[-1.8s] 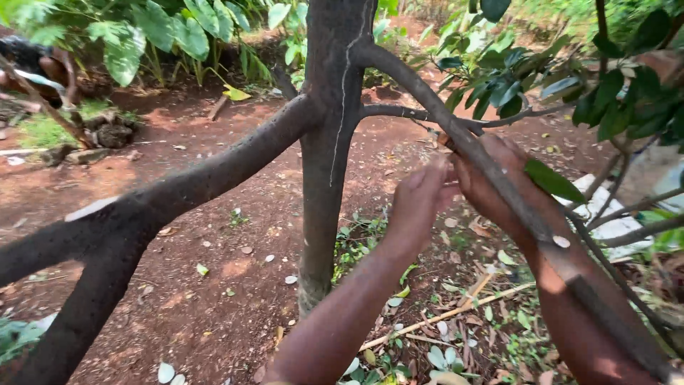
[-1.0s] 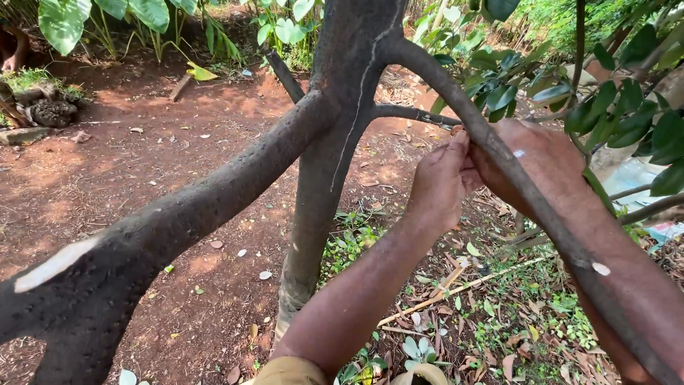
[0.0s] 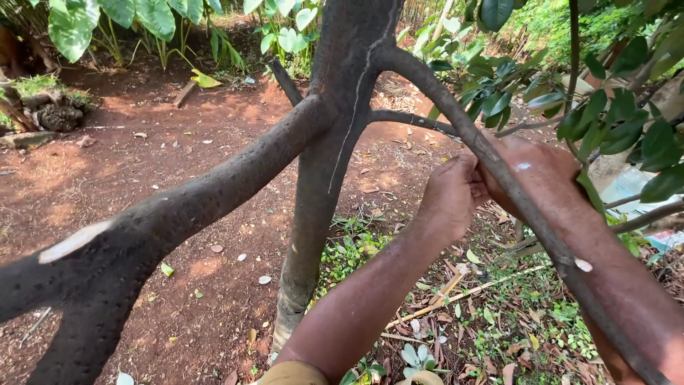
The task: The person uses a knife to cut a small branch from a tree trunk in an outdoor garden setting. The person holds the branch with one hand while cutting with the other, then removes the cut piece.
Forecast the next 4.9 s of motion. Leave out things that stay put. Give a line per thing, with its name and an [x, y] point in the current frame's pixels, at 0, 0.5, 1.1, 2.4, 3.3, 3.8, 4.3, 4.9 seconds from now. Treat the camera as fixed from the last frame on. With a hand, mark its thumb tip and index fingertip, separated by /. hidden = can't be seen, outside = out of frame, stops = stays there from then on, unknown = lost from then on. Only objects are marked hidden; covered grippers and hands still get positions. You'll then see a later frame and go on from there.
orange and black utility knife: hidden [455, 198] [428, 173] [426, 171] [427, 171] [409, 172] [405, 164] [404, 165]
left hand: [473, 157]/[477, 170] [468, 176]/[465, 185] [435, 165]/[431, 181] [430, 171]/[425, 184] [430, 171]/[428, 187] [409, 174]/[407, 195] [403, 168]/[402, 187] [405, 168]/[403, 188]
right hand: [492, 163]/[489, 164] [459, 197]/[447, 184] [431, 178]/[434, 150] [425, 185]/[432, 155] [414, 186]/[427, 154] [400, 190]/[414, 159] [399, 184]/[413, 155] [400, 182]/[413, 152]

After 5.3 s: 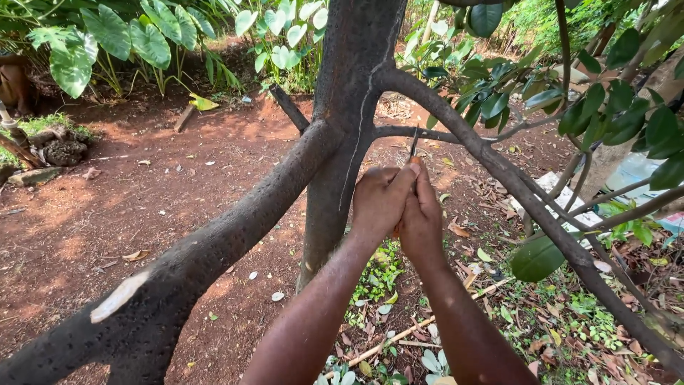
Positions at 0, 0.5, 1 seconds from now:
orange and black utility knife: [413, 166] [414, 163] [386, 235]
left hand: [415, 169]/[410, 195] [415, 167]/[410, 192] [396, 233]/[400, 247]
right hand: [411, 180]/[416, 147] [410, 184]/[416, 156] [377, 262]/[386, 231]

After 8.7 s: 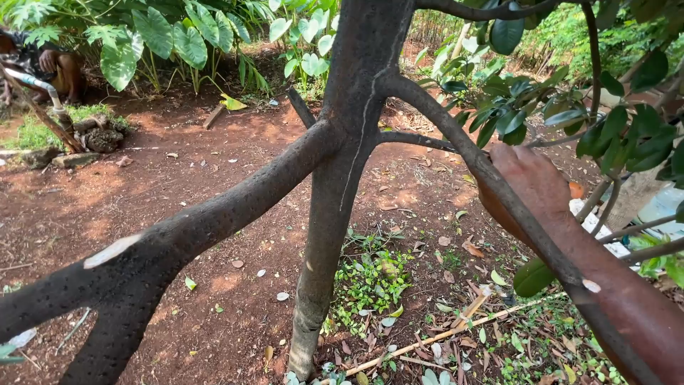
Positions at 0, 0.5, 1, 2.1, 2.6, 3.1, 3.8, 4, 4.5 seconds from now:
orange and black utility knife: hidden [461, 219] [418, 237] [375, 293] [395, 300] [430, 257] [446, 192] [443, 189] [447, 181]
right hand: [488, 166]/[497, 172] [465, 216]/[458, 192] [426, 222]/[418, 213] [374, 316]/[362, 291] [402, 307]/[384, 295] [438, 276]/[432, 252] [444, 221]/[452, 195] [444, 213]/[453, 178] [452, 199]/[453, 170]

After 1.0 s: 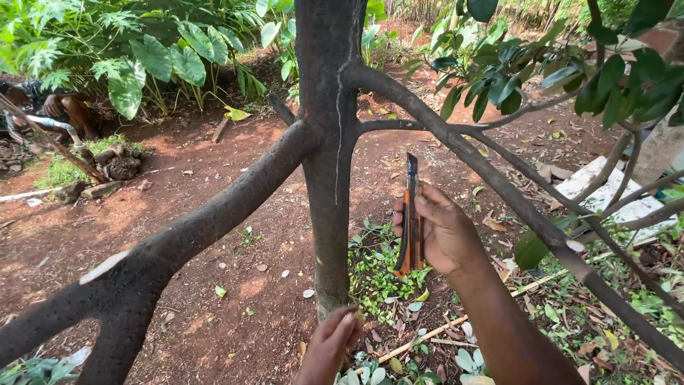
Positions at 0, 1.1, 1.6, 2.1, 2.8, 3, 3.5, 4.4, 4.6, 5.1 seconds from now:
orange and black utility knife: [410, 217] [377, 275] [399, 281] [427, 235] [430, 169] [428, 167] [430, 158] [418, 158] stops
left hand: [349, 318]/[358, 310] [387, 313]/[391, 295] [354, 355]/[356, 353] outside [416, 166]/[419, 180] [413, 157]/[422, 164] [416, 148]/[426, 156] [410, 149]/[416, 157] [407, 151]/[415, 158] [407, 145]/[415, 153]
right hand: [416, 201]/[408, 194] [378, 297]/[366, 275] [405, 286]/[388, 277] [435, 252]/[429, 230] [431, 198]/[437, 172] [430, 190]/[436, 154] [435, 176]/[434, 147] [423, 185]/[431, 150] [418, 184]/[428, 147] [420, 179]/[432, 148]

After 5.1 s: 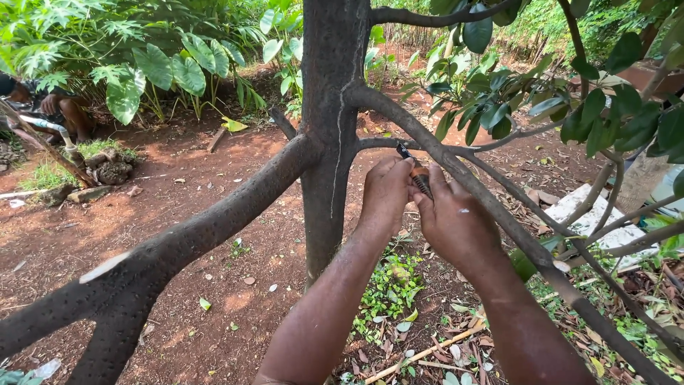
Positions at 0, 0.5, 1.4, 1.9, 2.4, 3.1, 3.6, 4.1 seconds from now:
orange and black utility knife: [418, 174] [412, 178] [429, 171] [422, 174] [416, 178] [429, 178] [433, 173] [425, 176]
right hand: [421, 195]/[433, 166] [410, 201]/[425, 169] [430, 190]/[440, 164] [423, 199]/[436, 167] [415, 200]/[430, 170] [429, 207]/[443, 177] [431, 192]/[446, 165] [422, 198]/[438, 168]

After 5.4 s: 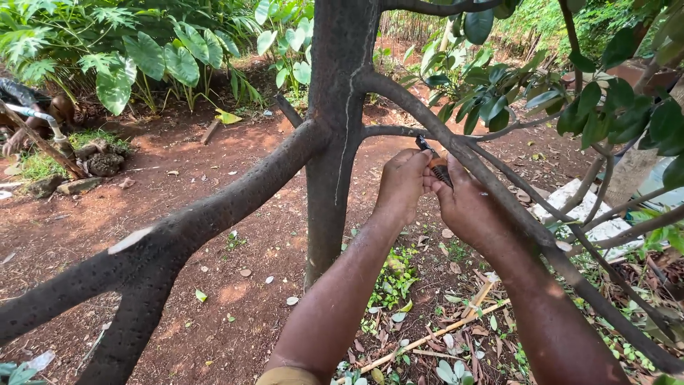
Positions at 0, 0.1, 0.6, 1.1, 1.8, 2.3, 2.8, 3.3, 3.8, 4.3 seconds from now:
right hand: [434, 192]/[446, 163] [438, 188]/[449, 158] [436, 194]/[447, 169] [437, 194]/[447, 166] [435, 185]/[448, 158] [426, 186]/[443, 157] [433, 189]/[445, 159] [433, 173]/[442, 153] [444, 171]/[454, 165] [444, 172]/[449, 168]

